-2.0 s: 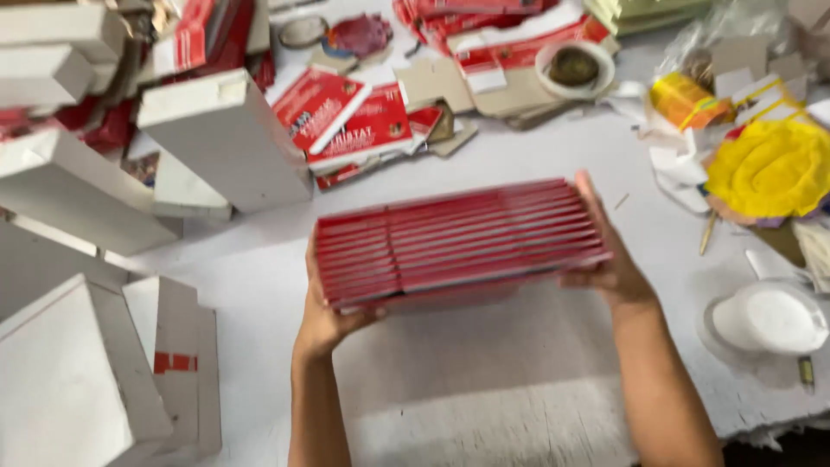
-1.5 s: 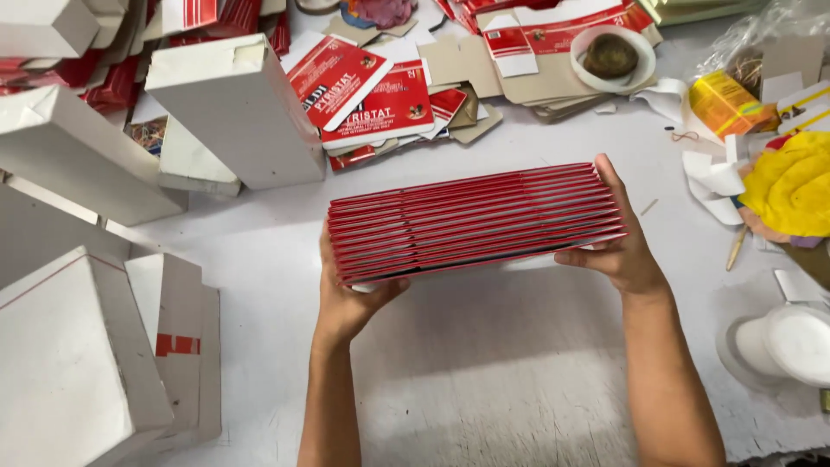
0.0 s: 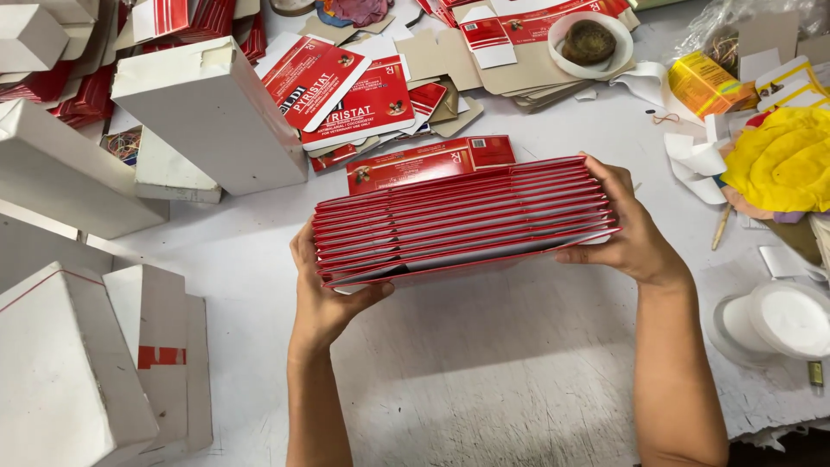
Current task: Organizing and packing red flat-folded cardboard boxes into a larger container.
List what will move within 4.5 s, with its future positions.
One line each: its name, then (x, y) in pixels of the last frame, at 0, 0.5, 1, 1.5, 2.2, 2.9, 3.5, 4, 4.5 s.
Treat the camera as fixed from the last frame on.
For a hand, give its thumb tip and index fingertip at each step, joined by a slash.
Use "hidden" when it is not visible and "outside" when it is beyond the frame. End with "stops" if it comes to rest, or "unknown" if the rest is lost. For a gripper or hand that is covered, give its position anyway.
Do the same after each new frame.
stack of red flat-folded cardboard boxes: (464, 221) (466, 238) (465, 236) (465, 230) (458, 230) (464, 233) (449, 225) (440, 240) (432, 245)
left hand: (398, 289)/(327, 212) (393, 299)/(318, 213) (387, 296)/(326, 213) (393, 297)/(320, 210) (386, 290)/(318, 217) (384, 293)/(323, 206) (374, 287)/(316, 210) (366, 289)/(313, 220) (371, 266)/(318, 219)
right hand: (560, 262)/(584, 161) (565, 275)/(588, 163) (562, 276)/(589, 155) (564, 267)/(582, 166) (556, 262)/(578, 160) (553, 276)/(575, 156) (544, 266)/(573, 162) (536, 261)/(564, 179) (534, 239)/(573, 173)

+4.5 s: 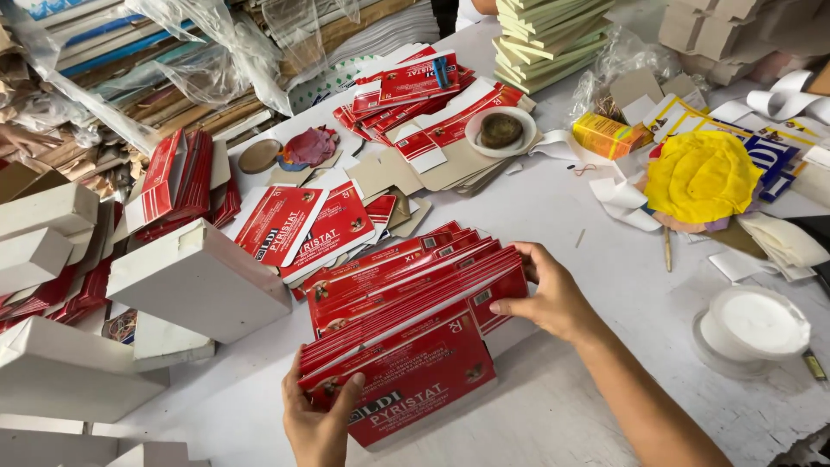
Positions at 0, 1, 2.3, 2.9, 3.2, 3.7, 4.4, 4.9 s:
stack of red flat-folded cardboard boxes: (409, 340) (415, 346) (418, 347) (415, 332) (438, 348) (444, 348) (444, 365) (420, 343)
left hand: (359, 376)/(304, 347) (367, 373)/(305, 348) (367, 373)/(318, 348) (356, 376)/(305, 371) (383, 418)/(323, 407) (398, 442)/(329, 415) (394, 438)/(337, 412) (385, 361)/(335, 352)
right hand: (494, 308)/(507, 243) (498, 298)/(509, 240) (499, 296)/(518, 232) (526, 295)/(535, 241) (557, 337)/(571, 287) (565, 355)/(569, 285) (563, 360)/(564, 283) (494, 296)/(508, 261)

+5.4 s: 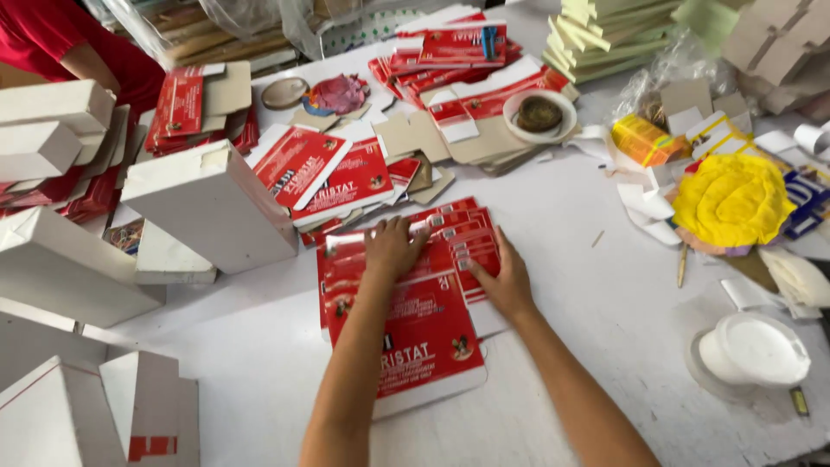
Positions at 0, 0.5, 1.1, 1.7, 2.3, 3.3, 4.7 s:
stack of red flat-folded cardboard boxes: (406, 305) (438, 392) (539, 444) (495, 402) (427, 363) outside outside
left hand: (428, 235)/(402, 216) (459, 372)/(418, 340) outside/(501, 416) (485, 432)/(476, 385) (451, 432)/(430, 402) outside outside
right hand: (466, 265)/(498, 225) (482, 349)/(512, 291) (634, 444)/(631, 364) (595, 454)/(643, 355) (574, 442)/(574, 393) outside outside

